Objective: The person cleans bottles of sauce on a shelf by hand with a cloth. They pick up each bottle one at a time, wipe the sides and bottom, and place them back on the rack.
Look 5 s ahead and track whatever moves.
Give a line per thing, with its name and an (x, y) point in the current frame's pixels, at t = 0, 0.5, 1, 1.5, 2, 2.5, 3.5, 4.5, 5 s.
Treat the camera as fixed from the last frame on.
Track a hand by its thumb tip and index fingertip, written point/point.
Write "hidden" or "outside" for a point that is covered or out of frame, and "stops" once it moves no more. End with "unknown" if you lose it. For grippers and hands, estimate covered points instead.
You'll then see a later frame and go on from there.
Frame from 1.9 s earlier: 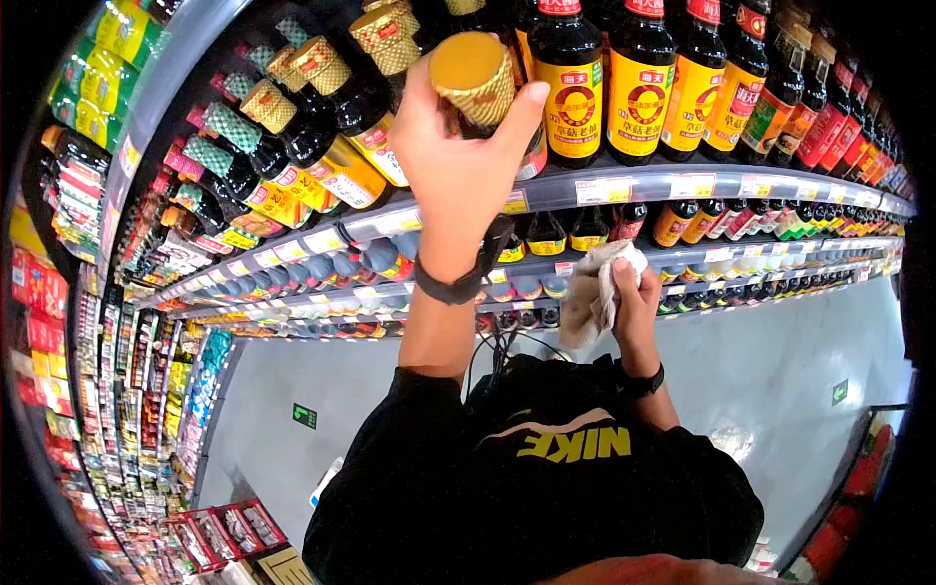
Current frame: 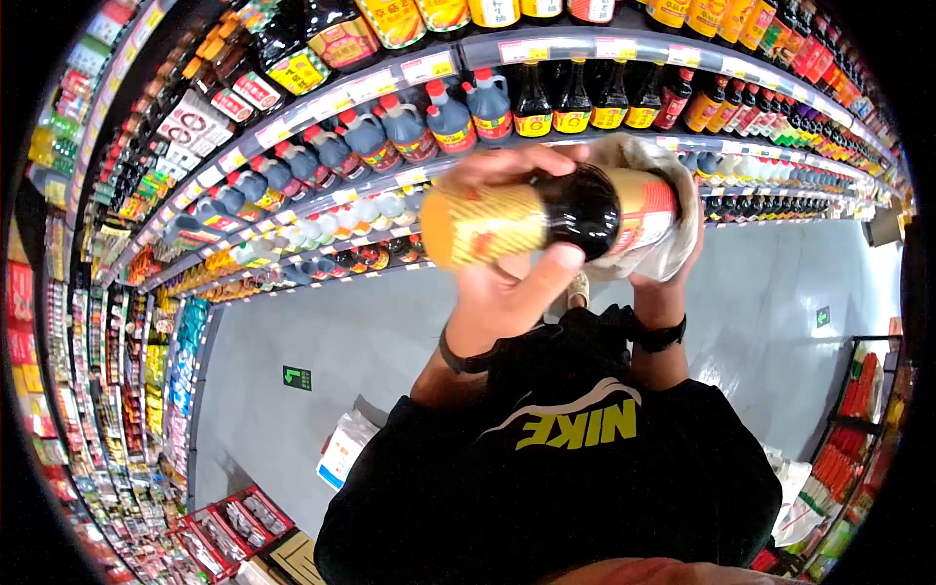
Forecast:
gold-capped soy sauce bottle with pink label: (570, 212) (625, 167) (660, 117) (679, 80) (693, 75) outside outside outside outside
white cleaning cloth: (651, 219) (662, 117) (690, 119) (719, 137) (720, 121) (677, 90) (691, 121) (716, 141) (723, 155)
left hand: (584, 248)/(536, 156) (666, 156)/(645, 122) (737, 96)/(717, 64) (751, 50)/(718, 12) (739, 34)/outside outside outside outside outside
right hand: (688, 192)/(661, 154) (677, 154)/(653, 113) (699, 84)/(667, 83) (727, 91)/(695, 75) (736, 91)/(707, 68) (685, 72)/(674, 70) (709, 100)/(701, 98) (728, 127)/(720, 127) (734, 141)/(725, 137)

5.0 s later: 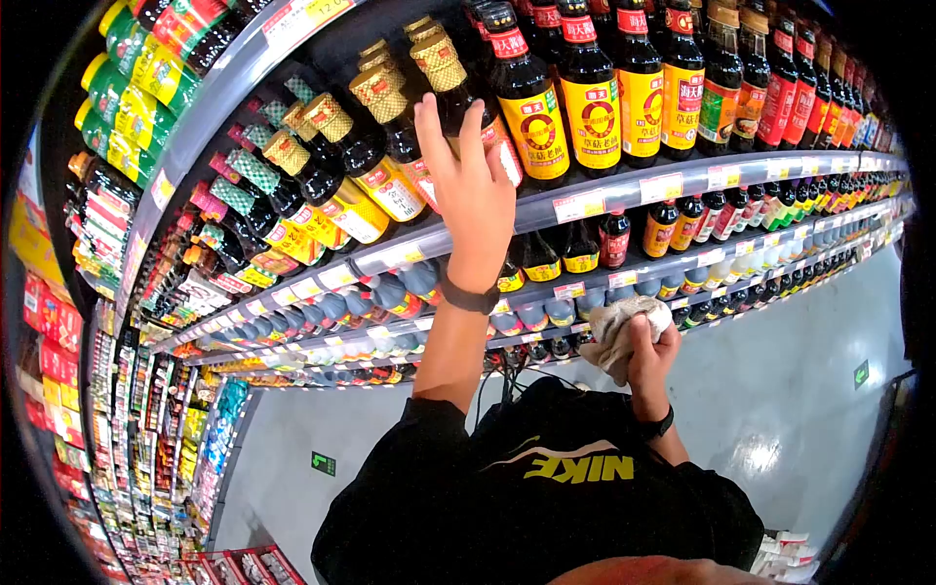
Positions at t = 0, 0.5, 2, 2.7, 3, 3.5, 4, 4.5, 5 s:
black-capped soy sauce bottle with yellow label: (529, 111) (529, 111) (529, 111) (529, 111) (529, 111) (529, 111) (521, 98) (517, 111) (529, 149)
white cleaning cloth: (620, 333) (602, 417) (702, 422) (644, 362) (628, 316) (655, 299) (665, 245) (678, 224) (676, 244)
left hand: (490, 140)/(481, 102) (553, 314)/(542, 285) (684, 427)/(673, 422) (617, 362)/(611, 345) (627, 348)/(628, 300) (558, 176)/(533, 132) (550, 76)/(490, 41) (554, 97)/(491, 67) (585, 125)/(489, 107)
right hand: (637, 311)/(631, 305) (646, 387)/(626, 377) (730, 392)/(721, 381) (678, 347)/(673, 343) (621, 371)/(654, 297) (668, 273)/(658, 261) (673, 231)/(661, 210) (687, 208)/(678, 187) (683, 227)/(676, 202)

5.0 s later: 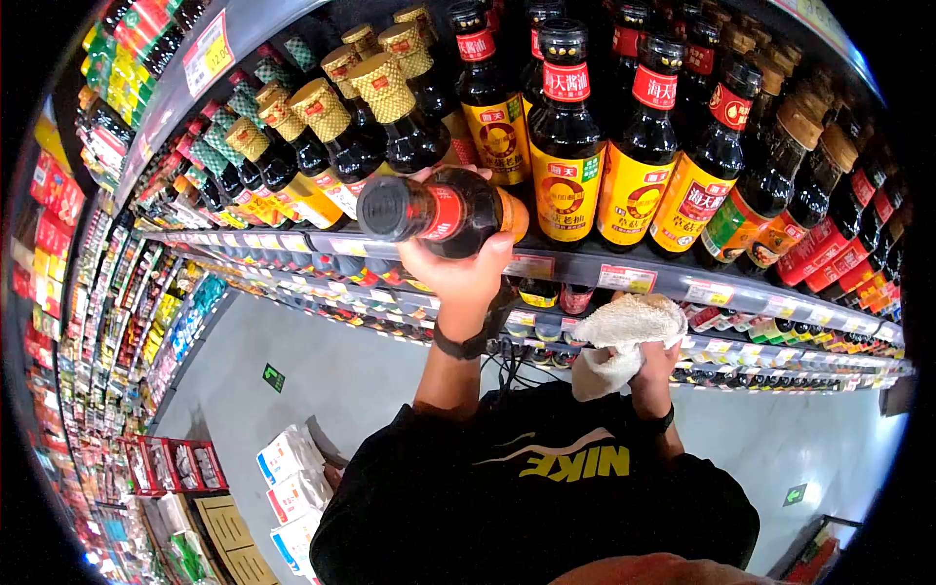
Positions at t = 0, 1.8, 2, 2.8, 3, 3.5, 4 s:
black-capped soy sauce bottle with yellow label: (461, 212) (379, 370) (409, 366) (372, 344) (412, 335) (397, 311) (413, 319)
white cleaning cloth: (622, 339) (502, 379) (462, 413) (481, 405) (476, 416) (443, 388) (402, 376)
left hand: (511, 223)/(414, 162) (319, 433)/(324, 328) (415, 448)/(384, 330) (354, 404)/(372, 330) (426, 429)/(417, 337) (366, 381)/(389, 289) (441, 392)/(420, 309)
right hand: (636, 328)/(645, 294) (485, 371)/(490, 337) (468, 357)/(459, 336) (466, 399)/(482, 355) (510, 373)/(494, 336) (418, 416)/(435, 360) (400, 417)/(388, 383)

